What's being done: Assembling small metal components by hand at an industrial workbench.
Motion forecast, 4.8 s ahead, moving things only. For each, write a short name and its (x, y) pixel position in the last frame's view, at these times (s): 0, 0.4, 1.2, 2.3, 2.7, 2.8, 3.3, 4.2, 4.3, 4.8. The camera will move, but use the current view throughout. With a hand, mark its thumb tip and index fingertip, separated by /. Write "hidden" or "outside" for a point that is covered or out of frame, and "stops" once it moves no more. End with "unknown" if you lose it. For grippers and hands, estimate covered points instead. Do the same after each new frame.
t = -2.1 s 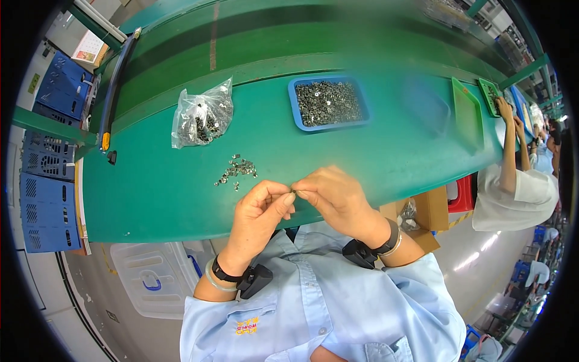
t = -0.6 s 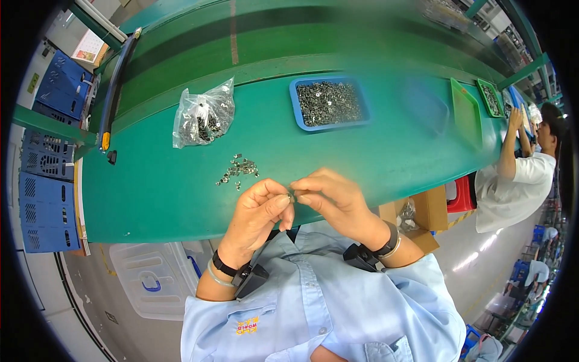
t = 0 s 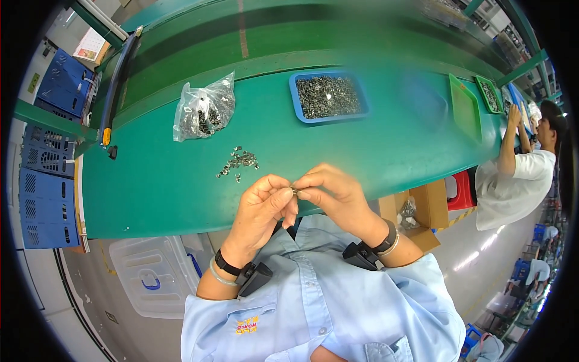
small metal clip: (295, 190) (293, 195) (293, 192) (293, 191) (294, 191) (294, 191) (294, 186) (287, 178) (286, 178) (286, 184)
left hand: (285, 188)/(291, 189) (284, 193)/(290, 190) (285, 192)/(290, 188) (286, 191)/(291, 188) (287, 191)/(291, 188) (286, 190)/(291, 188) (286, 184)/(294, 185) (277, 179)/(285, 177) (277, 181)/(284, 178) unknown
right hand: (301, 196)/(298, 186) (300, 199)/(296, 191) (300, 198)/(294, 190) (300, 196)/(294, 190) (300, 197)/(294, 190) (300, 197)/(295, 190) (301, 194)/(299, 183) (294, 182)/(293, 171) (295, 184)/(293, 172) (295, 187)/(291, 177)

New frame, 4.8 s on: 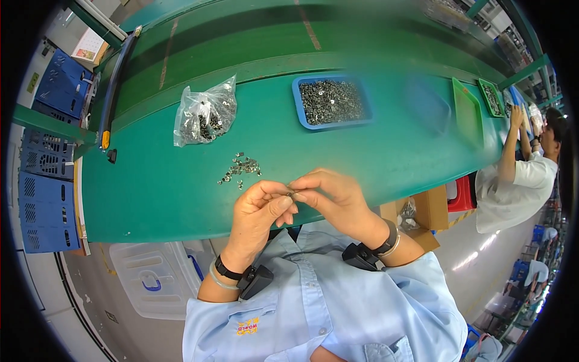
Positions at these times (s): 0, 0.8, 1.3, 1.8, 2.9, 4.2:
right hand: (299, 196)/(295, 186) (300, 196)/(295, 186) (300, 201)/(296, 193) (301, 201)/(297, 194) (302, 202)/(298, 196) (331, 112)/(329, 105)

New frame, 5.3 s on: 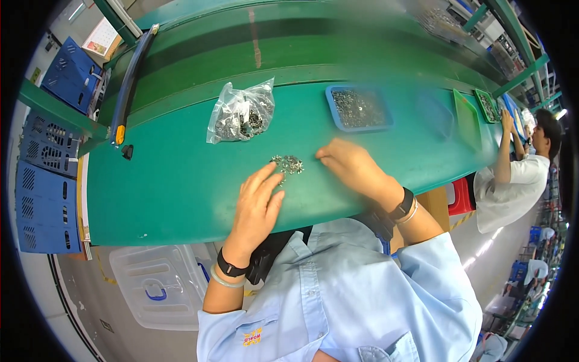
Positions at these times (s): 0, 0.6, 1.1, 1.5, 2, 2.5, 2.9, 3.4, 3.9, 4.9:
left hand: (284, 197)/(282, 177) (307, 173)/(294, 147) (288, 168)/(280, 143) (260, 159)/(247, 138) (261, 164)/(253, 146) (265, 165)/(259, 148) (272, 168)/(271, 154) (274, 172)/(279, 161) (288, 173)/(290, 162) (287, 172)/(288, 162)
right hand: (325, 160)/(322, 155) (352, 157)/(348, 151) (343, 159)/(339, 154) (338, 162)/(335, 158) (349, 165)/(345, 161) (303, 170)/(299, 157) (312, 160)/(306, 154) (303, 163)/(299, 154) (310, 154)/(305, 146) (315, 165)/(316, 158)

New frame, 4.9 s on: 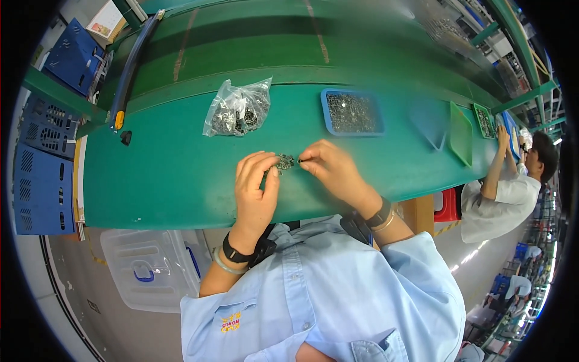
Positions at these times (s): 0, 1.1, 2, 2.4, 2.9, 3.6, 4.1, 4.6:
small metal clip: (300, 160) (323, 169) (313, 172) (320, 174) (321, 179) (333, 175) stops
left hand: (277, 170)/(279, 161) (315, 170)/(319, 166) (307, 172)/(312, 171) (313, 171)/(315, 173) (315, 175)/(316, 178) (325, 171)/(327, 174) (326, 175)/(324, 181) (324, 173)/(327, 177)
right hand: (304, 166)/(305, 159) (327, 174)/(330, 164) (320, 177)/(323, 167) (325, 178)/(328, 170) (326, 184)/(328, 176) (336, 179)/(340, 171) (332, 183)/(336, 176) (332, 176)/(333, 171)

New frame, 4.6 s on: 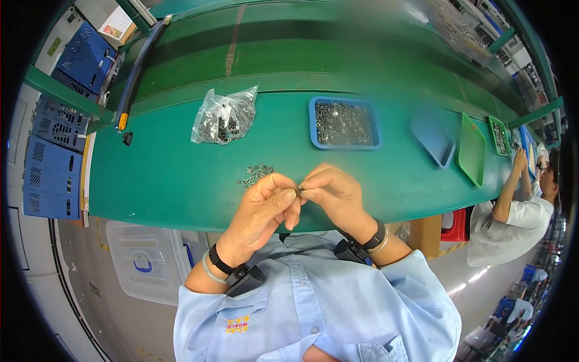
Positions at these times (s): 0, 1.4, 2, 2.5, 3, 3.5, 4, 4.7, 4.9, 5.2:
small metal clip: hidden (275, 174) (284, 184) (283, 187) (288, 189) (288, 190) (284, 192) (287, 186) (288, 188) (286, 195)
left hand: (289, 190)/(295, 194) (250, 197)/(256, 194) (275, 185)/(282, 187) (276, 184)/(280, 188) (280, 185)/(286, 187) (281, 188)/(286, 194) (276, 190)/(281, 194) (280, 183)/(281, 189) (276, 184)/(280, 187) (274, 192)/(280, 194)
right hand: (303, 193)/(304, 188) (282, 182)/(285, 174) (293, 190)/(276, 160) (290, 194)/(278, 164) (296, 195)/(297, 185) (294, 195)/(294, 187) (291, 194)/(290, 187) (293, 189)/(292, 182) (292, 194)/(291, 184) (291, 199)/(291, 191)

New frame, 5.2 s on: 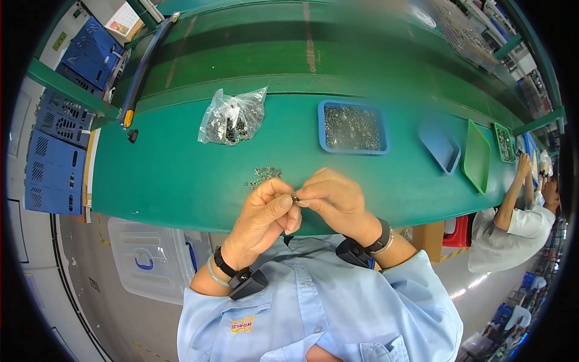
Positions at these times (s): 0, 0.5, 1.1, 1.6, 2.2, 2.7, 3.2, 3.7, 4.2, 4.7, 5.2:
small metal clip: hidden hidden hidden hidden (284, 182) (289, 184) (293, 191) (293, 197) (292, 191) (289, 195) (288, 197)
left hand: (284, 196)/(289, 197) (282, 198)/(287, 201) (264, 185)/(277, 192) (227, 198)/(239, 201) (272, 183)/(278, 186) (280, 184)/(291, 187) (283, 189)/(294, 190) (284, 193)/(291, 195) (284, 188)/(288, 194) (277, 188)/(284, 193) (279, 191)/(285, 194)
right hand: (300, 203)/(300, 195) (298, 206)/(297, 199) (322, 166)/(322, 168) (296, 167)/(296, 161) (296, 185)/(295, 178) (297, 190)/(297, 180) (299, 195)/(301, 186) (298, 200)/(298, 192) (299, 195)/(297, 188) (295, 198)/(295, 193) (292, 202)/(293, 196)

